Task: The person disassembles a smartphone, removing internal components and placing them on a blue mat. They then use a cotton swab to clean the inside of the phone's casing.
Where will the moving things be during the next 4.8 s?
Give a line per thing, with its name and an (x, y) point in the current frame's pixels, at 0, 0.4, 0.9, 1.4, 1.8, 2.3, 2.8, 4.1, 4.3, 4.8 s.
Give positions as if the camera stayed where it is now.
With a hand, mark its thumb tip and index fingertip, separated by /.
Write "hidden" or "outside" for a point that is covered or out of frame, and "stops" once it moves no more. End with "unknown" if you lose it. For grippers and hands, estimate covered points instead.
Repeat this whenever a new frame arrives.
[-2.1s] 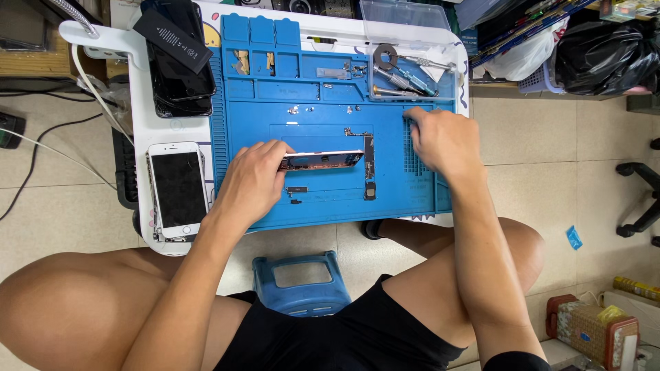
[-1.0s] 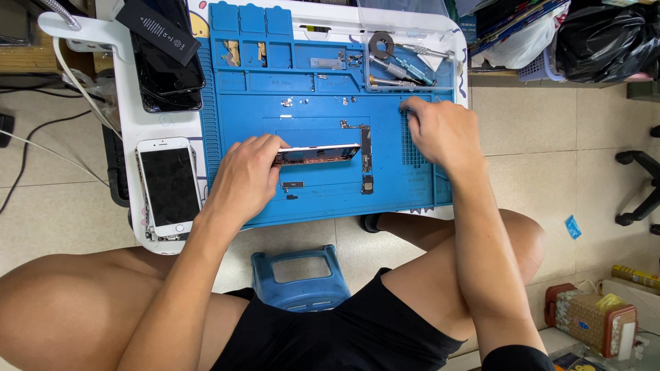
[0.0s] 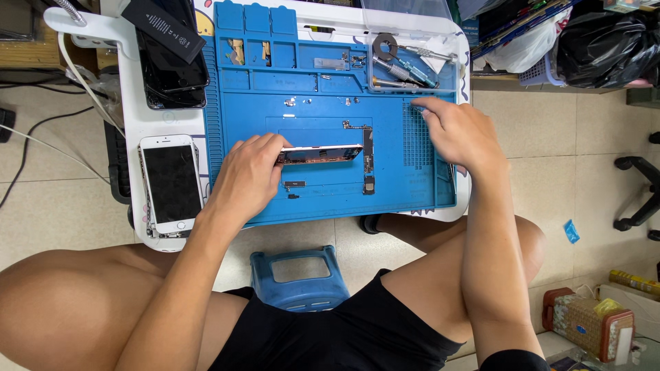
rose gold phone casing: (321, 155) (319, 155) (319, 154) (318, 154) (318, 154) (318, 154) (318, 154) (313, 150) (315, 141) (344, 178)
silver precision screwdriver: hidden (417, 106) (436, 85) (450, 102) (449, 102) (444, 108) stops
curved metal tweezers: hidden hidden hidden (453, 167) (453, 167) (453, 167) (453, 154) (314, 166) (344, 160) (437, 160)
left hand: (275, 168)/(286, 151) (275, 169)/(287, 151) (274, 168)/(286, 152) (274, 167)/(285, 152) (274, 167)/(284, 153) (275, 167)/(285, 153) (275, 168)/(285, 152) (272, 168)/(293, 129) (276, 168)/(293, 123) (309, 163)/(324, 131)
right hand: (432, 110)/(419, 102) (412, 109)/(414, 99) (427, 85)/(444, 73) (442, 104)/(454, 102) (442, 101)/(451, 97) (458, 135)/(466, 131) (451, 166)/(455, 166) (327, 164)/(324, 160) (353, 156)/(350, 153) (425, 158)/(402, 138)

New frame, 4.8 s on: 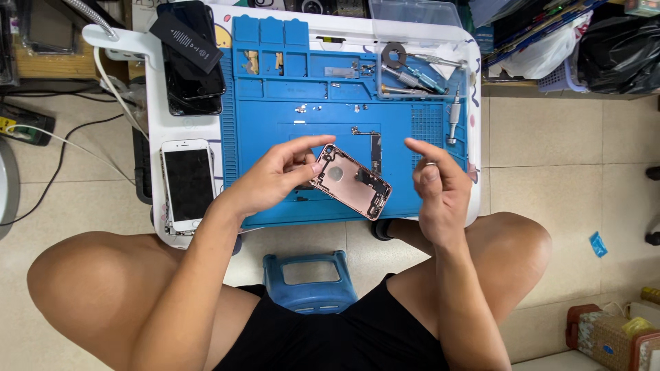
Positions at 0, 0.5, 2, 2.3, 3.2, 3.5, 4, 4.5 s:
rose gold phone casing: (351, 182) (356, 196) (341, 206) (342, 208) (356, 189) (353, 201) (348, 201) (346, 199)
curved metal tweezers: (430, 165) (442, 170) (398, 181) (396, 179) (392, 173) (390, 170) (360, 181) (354, 178)
left hand: (317, 168)/(332, 137) (334, 157)/(355, 140) (331, 164)/(360, 156) (333, 166)/(362, 159) (355, 179)/(356, 133) (353, 195)/(357, 151) (339, 188)/(354, 156) (340, 187)/(355, 158)
right hand: (429, 164)/(408, 144) (414, 163)/(416, 162) (380, 168)/(376, 168) (388, 176)/(381, 172) (419, 162)/(397, 160) (408, 176)/(386, 167) (367, 183)/(363, 188) (365, 178)/(359, 184)

